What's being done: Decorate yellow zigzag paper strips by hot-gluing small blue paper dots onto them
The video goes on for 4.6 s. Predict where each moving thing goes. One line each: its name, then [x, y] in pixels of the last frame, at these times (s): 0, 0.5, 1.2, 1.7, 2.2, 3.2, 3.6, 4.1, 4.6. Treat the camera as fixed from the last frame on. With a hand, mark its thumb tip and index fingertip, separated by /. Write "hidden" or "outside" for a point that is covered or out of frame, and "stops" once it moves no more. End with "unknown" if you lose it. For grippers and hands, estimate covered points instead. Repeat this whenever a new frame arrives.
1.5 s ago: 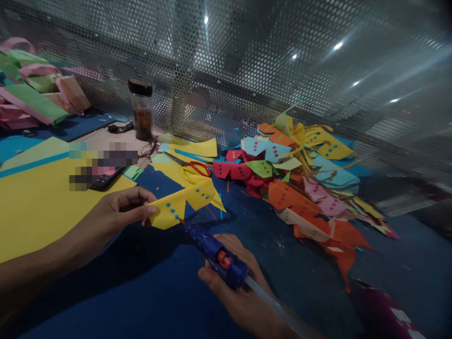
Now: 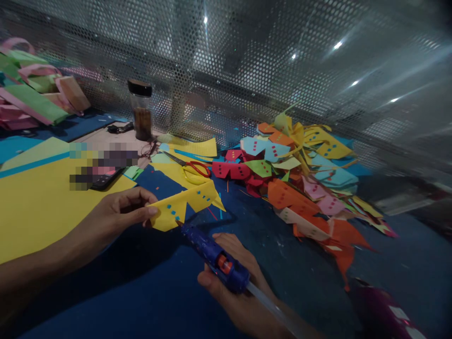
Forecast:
yellow zigzag paper strip with blue dots: [186, 202] [183, 196] [180, 196] [185, 208] [186, 212] [186, 214] [186, 216] [187, 220] [190, 223]
blue hot glue gun: [218, 258] [226, 253] [253, 237] [251, 235] [251, 241] [275, 232] [282, 235] [211, 282] [203, 276]
left hand: [161, 207]/[156, 209] [159, 201]/[155, 203] [156, 199]/[152, 201] [162, 208]/[158, 209] [162, 212]/[157, 214] [162, 212]/[156, 214] [163, 215]/[156, 216] [164, 218]/[157, 219] [167, 225]/[159, 225]
right hand: [198, 269]/[213, 277] [206, 262]/[217, 270] [258, 239]/[256, 235] [252, 241]/[255, 235] [249, 248]/[255, 244] [265, 243]/[263, 233] [256, 248]/[248, 241] [193, 296]/[200, 297] [199, 288]/[198, 292]

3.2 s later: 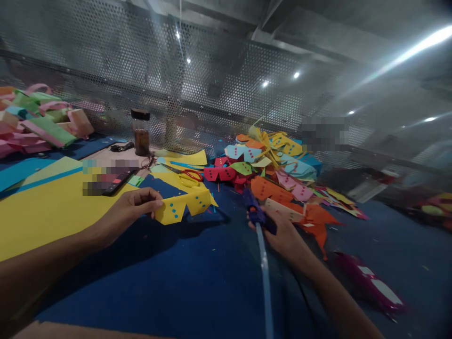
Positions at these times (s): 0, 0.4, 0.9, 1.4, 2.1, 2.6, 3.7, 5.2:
yellow zigzag paper strip with blue dots: [185, 203] [185, 204] [186, 207] [189, 210] [190, 212] [191, 211] [190, 215] [188, 209]
blue hot glue gun: [257, 213] [257, 207] [208, 245] [202, 250] [201, 250] [206, 247] [205, 248] [209, 245]
left hand: [166, 202]/[161, 206] [167, 203]/[161, 207] [168, 205]/[162, 208] [171, 211]/[164, 214] [172, 213]/[165, 217] [172, 212]/[165, 216] [170, 213]/[167, 218] [169, 209]/[164, 214]
right hand: [250, 222]/[249, 217] [240, 218]/[236, 220] [196, 255]/[202, 261] [200, 262]/[200, 263] [199, 260]/[199, 258] [201, 256]/[204, 259] [199, 256]/[203, 258] [201, 254]/[208, 258]

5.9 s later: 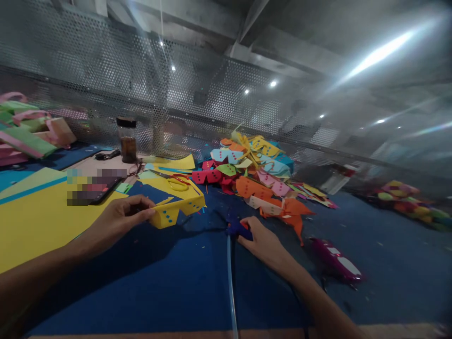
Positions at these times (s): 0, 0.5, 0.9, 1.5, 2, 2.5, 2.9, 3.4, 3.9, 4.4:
yellow zigzag paper strip with blue dots: [179, 209] [185, 218] [187, 222] [183, 259] [184, 264] [191, 278] [189, 278] [192, 290] [187, 288] [187, 282]
left hand: [158, 210]/[156, 214] [161, 216]/[167, 206] [168, 217]/[172, 209] [198, 207]/[195, 207] [199, 214]/[195, 217] [197, 214]/[193, 220] [197, 222]/[191, 222] [194, 225]/[190, 228] [192, 226]/[191, 227] [193, 221]/[191, 225]
right hand: [236, 233]/[238, 225] [222, 203]/[214, 206] [206, 203]/[204, 203] [201, 212]/[201, 211] [196, 214]/[198, 217] [195, 218]/[195, 221] [195, 219]/[194, 222] [193, 222]/[192, 226] [193, 223]/[194, 226] [196, 217]/[198, 222]

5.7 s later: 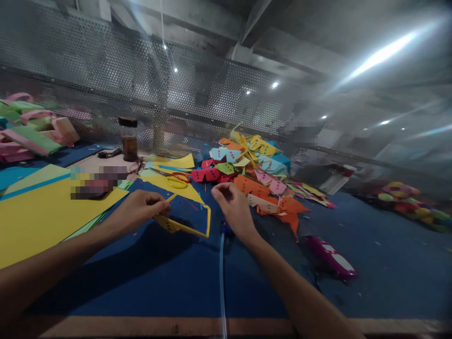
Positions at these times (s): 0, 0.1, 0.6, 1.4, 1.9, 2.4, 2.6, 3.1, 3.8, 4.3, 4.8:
yellow zigzag paper strip with blue dots: [182, 227] [180, 237] [177, 257] [174, 264] [172, 267] [172, 269] [171, 266] [171, 260] [180, 221] [255, 139] [256, 146]
left hand: [171, 203]/[169, 214] [170, 205]/[169, 216] [175, 208]/[171, 219] [172, 212]/[172, 221] [172, 217]/[171, 225] [174, 215]/[174, 222] [173, 213]/[171, 221] [171, 211]/[169, 217] [172, 202]/[166, 206] [171, 196]/[168, 202] [176, 208]/[170, 210]
right hand: [212, 188]/[213, 191] [207, 187]/[205, 187] [178, 205]/[177, 208] [178, 214]/[176, 213] [176, 211]/[177, 216] [178, 212]/[179, 214] [177, 210]/[179, 212] [180, 201]/[180, 204] [201, 214]/[196, 212] [265, 143]/[269, 139] [239, 219]/[246, 219]

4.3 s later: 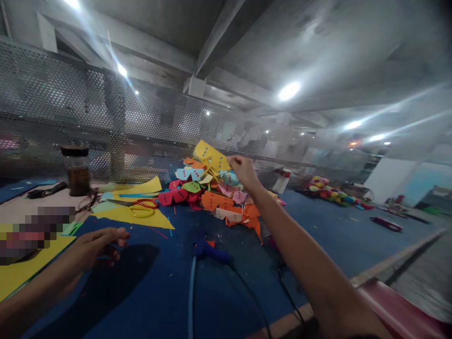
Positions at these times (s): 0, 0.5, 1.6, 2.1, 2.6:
left hand: [130, 229]/[128, 237] [138, 242]/[132, 246] [108, 256]/[113, 258] [105, 261]/[112, 262] [99, 270]/[110, 270]
right hand: [220, 161]/[223, 156] [207, 236]/[214, 234] [188, 235]/[183, 228] [158, 238]/[151, 234] [142, 244]/[132, 243]

